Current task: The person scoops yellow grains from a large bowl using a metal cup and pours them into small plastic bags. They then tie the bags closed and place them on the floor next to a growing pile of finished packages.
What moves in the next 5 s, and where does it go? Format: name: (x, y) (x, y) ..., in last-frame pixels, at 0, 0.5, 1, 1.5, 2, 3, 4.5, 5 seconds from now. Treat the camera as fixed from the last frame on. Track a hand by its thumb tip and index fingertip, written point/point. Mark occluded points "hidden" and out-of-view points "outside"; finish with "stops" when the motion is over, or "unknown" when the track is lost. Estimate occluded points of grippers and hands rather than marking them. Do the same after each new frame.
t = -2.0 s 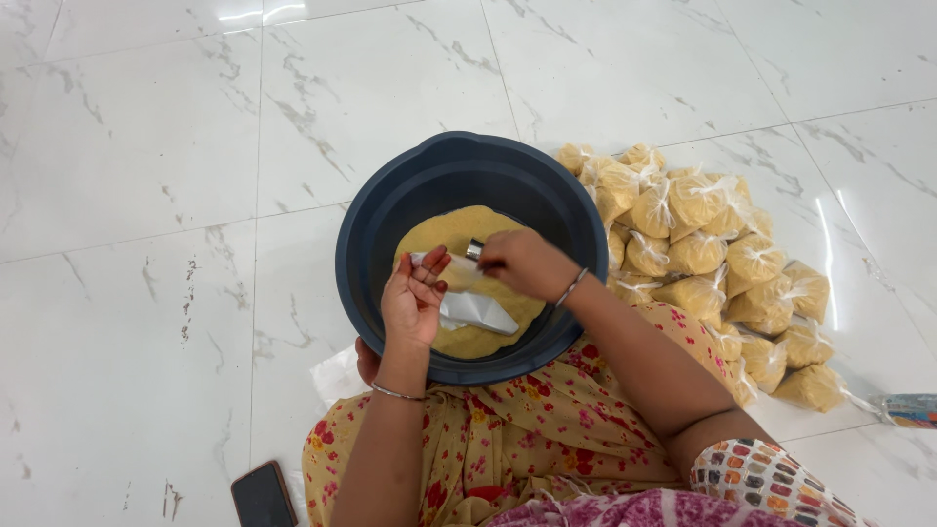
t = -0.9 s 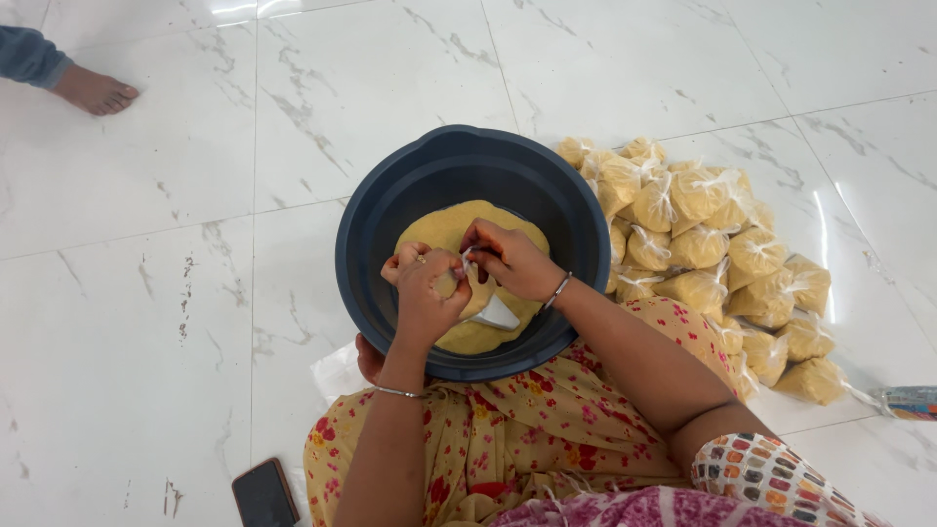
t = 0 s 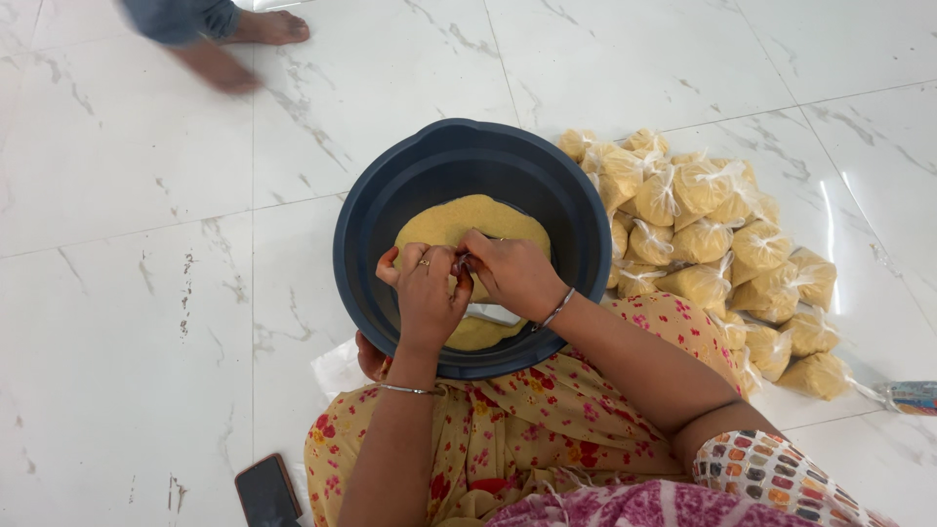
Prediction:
small plastic bag of yellow grains: (476, 287) (469, 298) (471, 303) (475, 290) (475, 293) (460, 285) (482, 264) (472, 286)
left hand: (464, 269)/(457, 262) (466, 280)/(450, 270) (465, 277)/(450, 270) (454, 267)/(449, 261) (453, 266)/(449, 271) (449, 263)/(445, 272) (475, 266)/(470, 279) (458, 258)/(459, 256)
right hand: (467, 256)/(468, 251) (465, 272)/(464, 266) (465, 261)/(460, 253) (462, 253)/(461, 247) (469, 251)/(465, 249) (460, 274)/(451, 234) (495, 232)/(498, 228) (475, 266)/(473, 264)

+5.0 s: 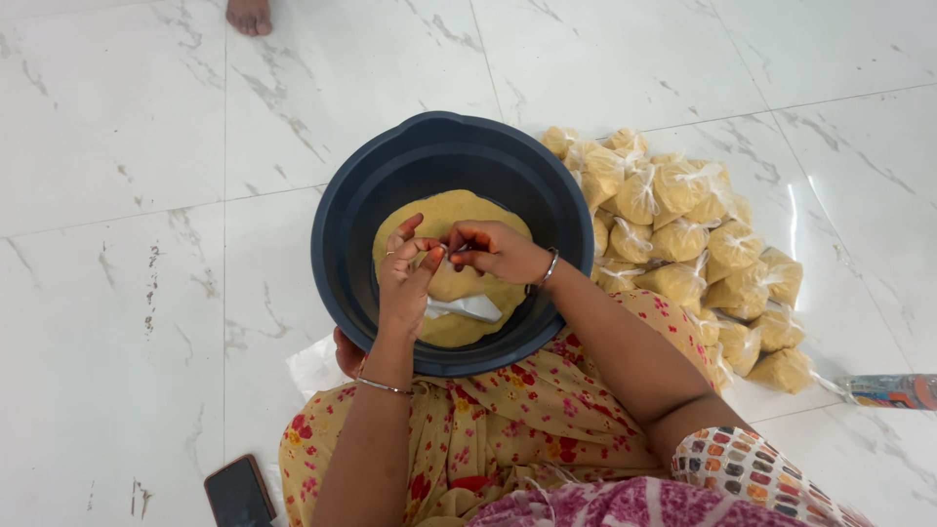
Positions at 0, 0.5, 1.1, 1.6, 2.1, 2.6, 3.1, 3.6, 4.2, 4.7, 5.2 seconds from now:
small plastic bag of yellow grains: (454, 280) (485, 229) (773, 263) (732, 290) stops
small metal cup: hidden (466, 240) (466, 240) (466, 240) (448, 247) (467, 239) stops
stack of empty white plastic bags: (466, 307) (466, 307) (466, 307) (466, 307) (466, 307) (442, 299) (446, 307) (445, 302) (452, 314) stops
left hand: (441, 251)/(442, 249) (456, 261)/(446, 230) (438, 256)/(443, 243) (421, 251)/(424, 239) (363, 242)/(360, 228) (366, 239)/(369, 225) (395, 240)/(402, 234) (399, 246)/(404, 239) (421, 269)/(422, 267) (421, 262)/(416, 254) (413, 241)/(413, 245)
right hand: (458, 259)/(456, 257) (501, 192)/(502, 186) (816, 226)/(805, 225) (755, 232)/(767, 233) (455, 260)/(449, 250) (467, 298)/(452, 281) (461, 299)/(445, 289) (466, 258)/(464, 246) (458, 245)/(446, 239) (452, 243)/(456, 234) (437, 250)/(435, 235)

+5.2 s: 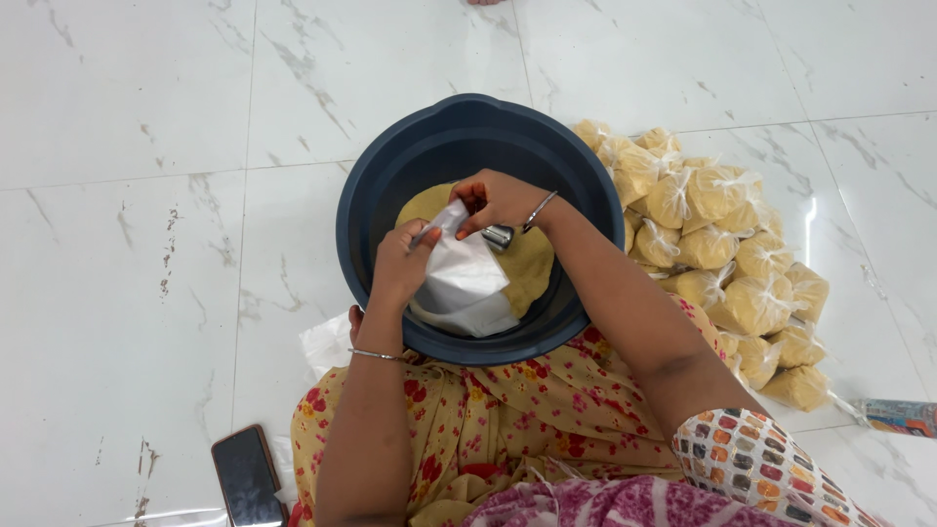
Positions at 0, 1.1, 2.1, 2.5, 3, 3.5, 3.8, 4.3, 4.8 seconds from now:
small clear plastic bag: (460, 261) (470, 244) (477, 250) (404, 265) (422, 258) (462, 266) (454, 236) (456, 253) (456, 254)
stack of empty white plastic bags: (471, 307) (471, 307) (471, 307) (476, 309) (494, 304) stops
left hand: (437, 229)/(436, 233) (453, 229)/(447, 221) (458, 233)/(456, 234) (327, 217)/(330, 219) (378, 212)/(377, 216) (427, 223)/(424, 225) (439, 225)/(434, 229) (425, 226)/(424, 226) (429, 226)/(426, 226)
right hand: (461, 239)/(460, 224) (478, 217)/(476, 221) (471, 222)/(473, 229) (480, 304)/(470, 292) (619, 455)/(593, 427) (505, 274)/(501, 253) (475, 246)/(471, 204) (472, 242)/(473, 227) (480, 249)/(485, 240)

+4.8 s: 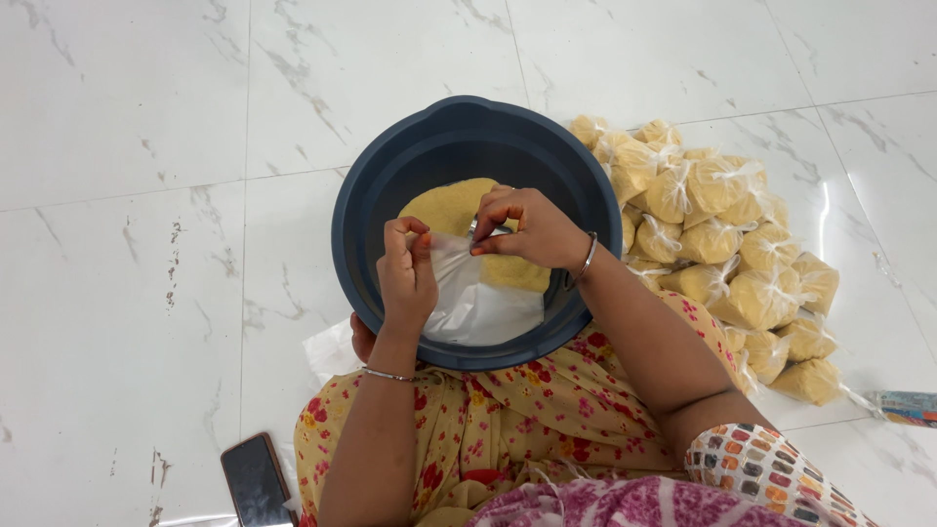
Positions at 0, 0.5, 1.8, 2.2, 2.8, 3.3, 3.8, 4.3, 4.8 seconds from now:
small metal cup: (489, 231) (489, 231) (489, 231) (489, 231) (489, 231) (491, 234) (492, 235) (492, 236) (539, 251)
small clear plastic bag: (451, 261) (480, 215) (435, 224) (454, 229) (463, 225) (455, 219) (449, 235) (433, 222) (411, 219)
left hand: (423, 233)/(421, 233) (455, 256)/(457, 248) (427, 223)/(443, 233) (464, 239)/(464, 237) (439, 234)/(439, 235) (436, 250)/(443, 230) (424, 249)/(427, 223) (405, 219)/(401, 204) (381, 226)/(380, 201)
right hand: (475, 254)/(480, 245) (516, 180)/(533, 177) (459, 250)/(475, 241) (463, 252)/(489, 236) (478, 203)/(492, 204) (497, 234)/(459, 194) (492, 244)/(450, 209) (511, 247)/(502, 224) (535, 259)/(535, 237)

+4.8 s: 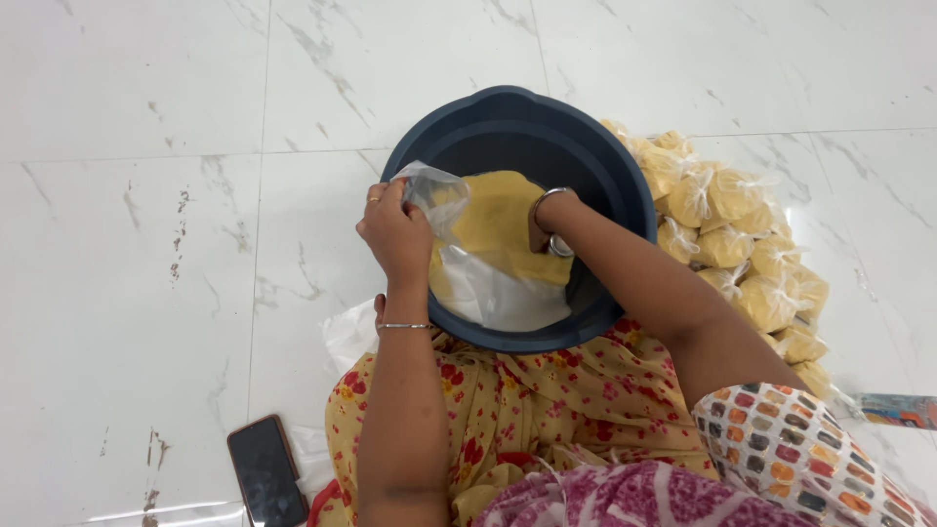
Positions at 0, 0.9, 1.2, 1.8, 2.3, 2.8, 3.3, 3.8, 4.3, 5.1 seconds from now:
small metal cup: (559, 243) (502, 177) (544, 167) (513, 234) (505, 216) (514, 206) (515, 196) (517, 182) (493, 206) (524, 212)
small clear plastic bag: (436, 202) (472, 216) (484, 235) (493, 261) (496, 247) (469, 205) (449, 201) (479, 215) (480, 226) (485, 225)
left hand: (406, 207)/(406, 182) (437, 216)/(447, 199) (454, 232)/(467, 205) (490, 252)/(498, 213) (488, 250)/(484, 203) (458, 223)/(441, 179) (446, 219)/(426, 168) (462, 230)/(453, 186) (473, 238)/(465, 190) (470, 240)/(463, 192)
right hand: (547, 253)/(546, 232) (498, 205)/(496, 160) (531, 198)/(542, 150) (531, 251)/(514, 214) (533, 221)/(503, 194) (520, 212)/(516, 193) (460, 236)/(451, 197) (519, 211)/(516, 161) (517, 207)/(485, 184) (519, 223)/(512, 188)

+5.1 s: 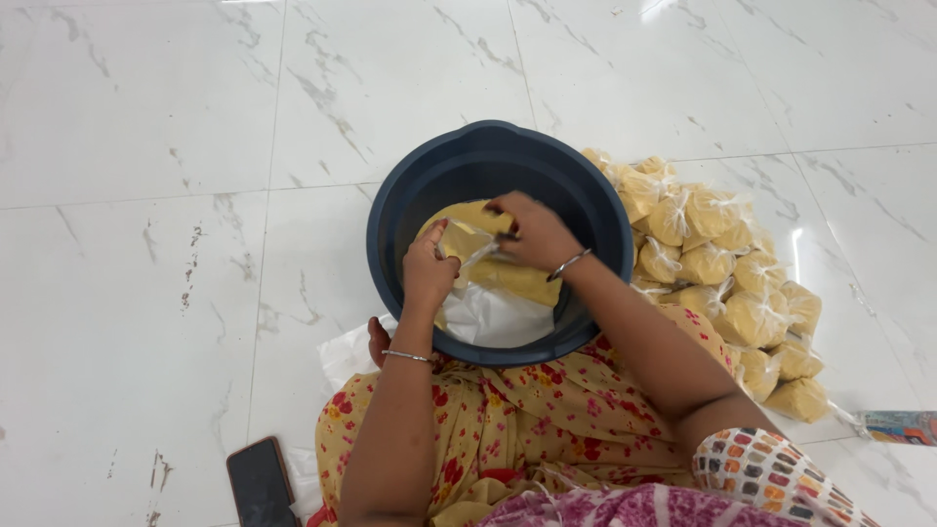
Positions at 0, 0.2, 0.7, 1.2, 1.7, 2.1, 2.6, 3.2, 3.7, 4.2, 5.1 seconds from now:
small clear plastic bag: (467, 247) (467, 249) (491, 256) (508, 266) (516, 262) (511, 256) (511, 290) (510, 263) (493, 249) (475, 257) (477, 270)
left hand: (453, 262)/(445, 217) (456, 262)/(450, 220) (462, 280)/(471, 255) (489, 271)/(483, 272) (443, 239)/(437, 257) (477, 279)/(493, 233) (483, 292)/(506, 270) (488, 259)/(485, 276) (451, 243)/(468, 263) (417, 233)/(430, 241) (494, 284)/(487, 269)
right hand: (498, 245)/(490, 212) (477, 276)/(471, 258) (511, 255)/(508, 252) (545, 248)/(541, 246) (537, 245)/(535, 245) (533, 254)/(529, 256) (521, 276)/(517, 277) (551, 243)/(547, 237) (525, 215)/(527, 214) (514, 248)/(511, 245) (493, 243)/(486, 239)

